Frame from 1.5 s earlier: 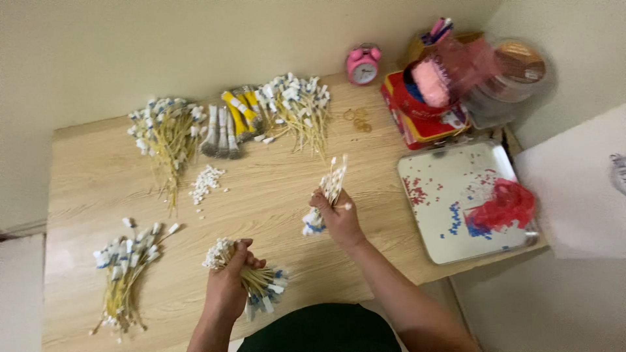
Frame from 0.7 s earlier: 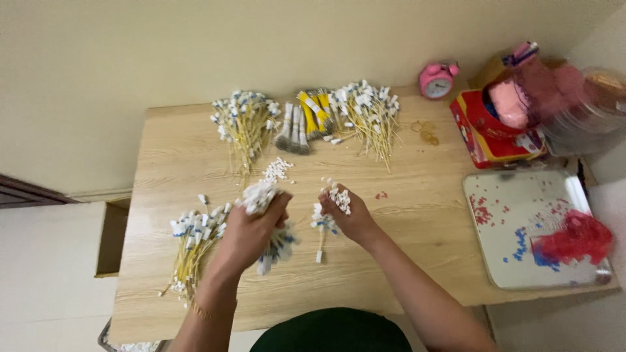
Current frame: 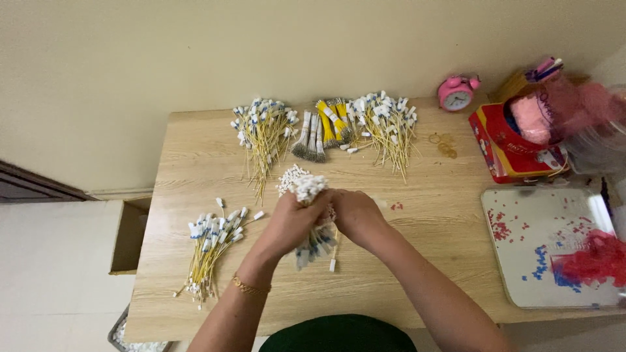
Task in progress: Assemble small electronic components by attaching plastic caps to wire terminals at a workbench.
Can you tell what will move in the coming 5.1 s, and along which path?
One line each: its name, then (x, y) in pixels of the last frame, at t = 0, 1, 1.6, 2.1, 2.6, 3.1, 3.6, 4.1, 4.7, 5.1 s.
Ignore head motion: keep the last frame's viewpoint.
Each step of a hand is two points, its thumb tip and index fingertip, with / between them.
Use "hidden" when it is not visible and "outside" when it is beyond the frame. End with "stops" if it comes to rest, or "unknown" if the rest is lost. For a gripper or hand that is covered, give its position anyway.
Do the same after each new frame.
large bundle of capped yellow wires: (311, 217) (307, 218) (313, 235) (306, 252) (262, 260) (293, 257) (245, 310) (201, 342) (213, 320) (229, 303)
handful of capped yellow wires: (209, 249) (209, 249) (209, 249) (209, 249) (209, 249) (209, 249) (209, 249) (202, 232) (239, 189) (284, 194)
single capped yellow wire: (335, 250) (335, 250) hidden hidden (330, 233) hidden hidden hidden hidden hidden
left hand: (328, 194)/(331, 204) (329, 212)/(329, 192) (324, 229)/(322, 208) (311, 236)/(318, 228) (246, 230)/(258, 233) (290, 234)/(295, 231) (224, 288)/(232, 292) (178, 327)/(188, 324) (196, 297)/(203, 296) (214, 279)/(225, 280)
right hand: (340, 209)/(332, 206) (321, 200)/(313, 193) (315, 228)/(319, 182) (271, 224)/(263, 206) (328, 232)/(335, 241) (296, 245)/(300, 240) (239, 239)/(223, 232) (213, 239)/(209, 239) (237, 172)/(233, 175) (281, 186)/(274, 187)

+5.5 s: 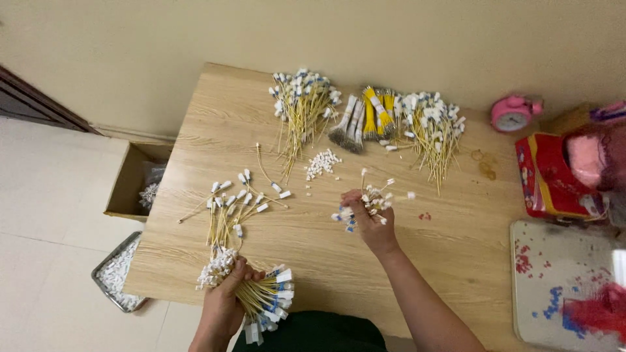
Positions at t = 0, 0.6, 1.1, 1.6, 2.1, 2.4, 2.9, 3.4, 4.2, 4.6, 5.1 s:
large bundle of capped yellow wires: (246, 289) (255, 272) (273, 232) (259, 232) (245, 236) (285, 228) (252, 233) (144, 284) (141, 335) (146, 345) outside
handful of capped yellow wires: (364, 205) (354, 200) (309, 215) (308, 196) (313, 198) (313, 202) hidden hidden hidden hidden hidden
thin bunch of capped yellow wires: (231, 208) (231, 208) (231, 208) (231, 208) (231, 208) (231, 208) (231, 208) (231, 208) (231, 208) (231, 208) (224, 224)
left hand: (239, 259)/(244, 265) (257, 249)/(258, 249) (300, 216)/(295, 223) (286, 209)/(286, 216) (264, 208)/(264, 219) (301, 225)/(300, 208) (254, 211)/(262, 210) (95, 268)/(113, 265) (101, 325)/(119, 316) (108, 337)/(125, 326) outside/(117, 345)
right hand: (349, 200)/(343, 201) (348, 193)/(344, 191) (312, 217)/(295, 205) (313, 197)/(309, 199) (312, 177)/(298, 178) (295, 192)/(278, 171) (292, 200)/(276, 161) (281, 166)/(282, 162) (250, 163)/(256, 163) (212, 206)/(215, 202) (213, 205)/(212, 206)

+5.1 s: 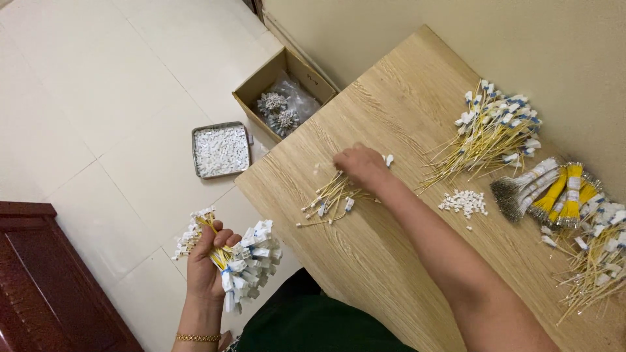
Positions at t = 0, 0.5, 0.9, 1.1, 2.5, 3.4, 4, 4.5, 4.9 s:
large bundle of capped yellow wires: (222, 254) (226, 258) (226, 261) (228, 260) (223, 261) (239, 259) (248, 258) (263, 239) (356, 248)
thin bunch of capped yellow wires: (340, 190) (354, 188) (357, 162) (383, 148) (354, 159) (379, 201) (407, 206) (406, 221) (401, 252)
left hand: (201, 227)/(217, 226) (208, 228)/(221, 228) (209, 230)/(223, 229) (211, 230)/(225, 230) (207, 232)/(220, 231) (224, 227)/(239, 226) (237, 225)/(251, 226) (276, 207)/(282, 203) (383, 238)/(384, 230)
right hand: (341, 165)/(338, 164) (344, 204)/(345, 193) (356, 157)/(351, 154) (381, 133)/(372, 132) (344, 160)/(358, 157) (375, 189)/(366, 189) (404, 191)/(396, 190) (397, 198)/(383, 199) (384, 238)/(376, 233)

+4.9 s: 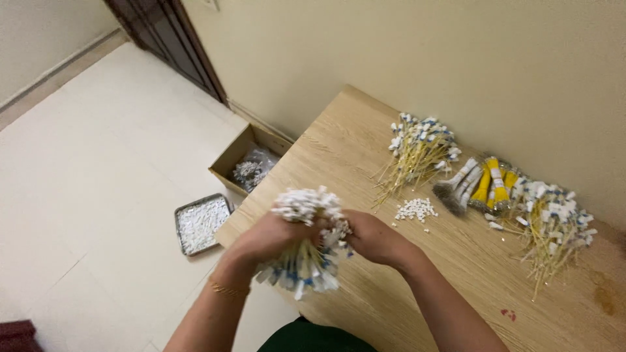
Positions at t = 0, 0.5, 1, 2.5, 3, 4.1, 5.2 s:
large bundle of capped yellow wires: (303, 242) (303, 242) (300, 240) (298, 267) (288, 242) (337, 251) (453, 322)
thin bunch of capped yellow wires: (337, 235) (339, 213) (355, 224) (366, 217) (345, 222) (368, 233) (498, 319)
left hand: (322, 228)/(324, 223) (326, 227)/(323, 221) (319, 217)/(317, 218) (317, 253)/(316, 245) (309, 222)/(309, 220) (359, 232)/(353, 228) (475, 330)/(485, 306)
right hand: (333, 235)/(327, 233) (343, 216)/(345, 219) (349, 200)/(338, 210) (378, 187)/(365, 191) (346, 224)/(338, 219) (368, 235)/(360, 231) (476, 302)/(487, 279)

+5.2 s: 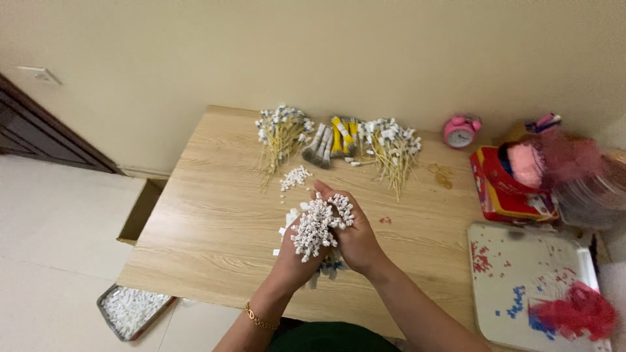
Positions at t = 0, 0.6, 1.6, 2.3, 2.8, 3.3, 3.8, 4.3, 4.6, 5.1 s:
large bundle of capped yellow wires: (315, 240) (321, 240) (343, 293) (349, 293) (316, 258) (287, 266) (293, 257) (340, 209) (329, 217) (283, 209)
yellow rubber band: hidden hidden hidden hidden hidden hidden (429, 169) (358, 177) (348, 194) (316, 162)
left hand: (333, 237)/(332, 216) (336, 231)/(333, 225) (340, 265)/(358, 268) (355, 272)/(360, 272) (315, 232)/(323, 235) (291, 275)/(298, 285) (284, 261)/(288, 265) (350, 192)/(355, 182) (336, 199)/(339, 200) (270, 190)/(274, 187)
right hand: (322, 216)/(320, 196) (346, 237)/(342, 185) (335, 249)/(312, 241) (336, 249)/(320, 229) (455, 227)/(454, 222) (436, 167)/(438, 164) (427, 167)/(435, 166) (362, 180)/(365, 178) (363, 181)/(365, 186) (342, 145)/(334, 146)

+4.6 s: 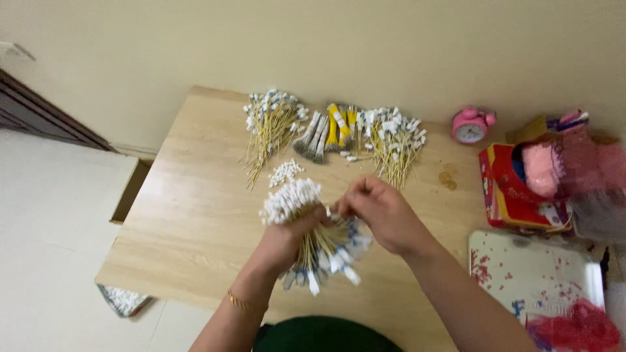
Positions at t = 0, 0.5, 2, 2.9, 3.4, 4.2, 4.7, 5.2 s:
large bundle of capped yellow wires: (311, 233) (261, 220) (278, 238) (263, 249) (265, 251) (275, 262) (199, 286) (113, 327)
yellow rubber band: (333, 209) (297, 173) (278, 259) hidden hidden hidden hidden hidden
left hand: (320, 213)/(323, 213) (247, 199)/(252, 195) (286, 219)/(285, 220) (294, 244)/(292, 227) (293, 247)/(290, 234) (279, 271)/(274, 235) (239, 283)/(212, 254) (86, 315)/(112, 301)
right hand: (350, 197)/(352, 203) (323, 162)/(314, 161) (299, 292)/(290, 289) (302, 218)/(273, 202) (277, 269)/(280, 232) (287, 235)/(284, 225) (203, 293)/(191, 276) (113, 330)/(104, 268)

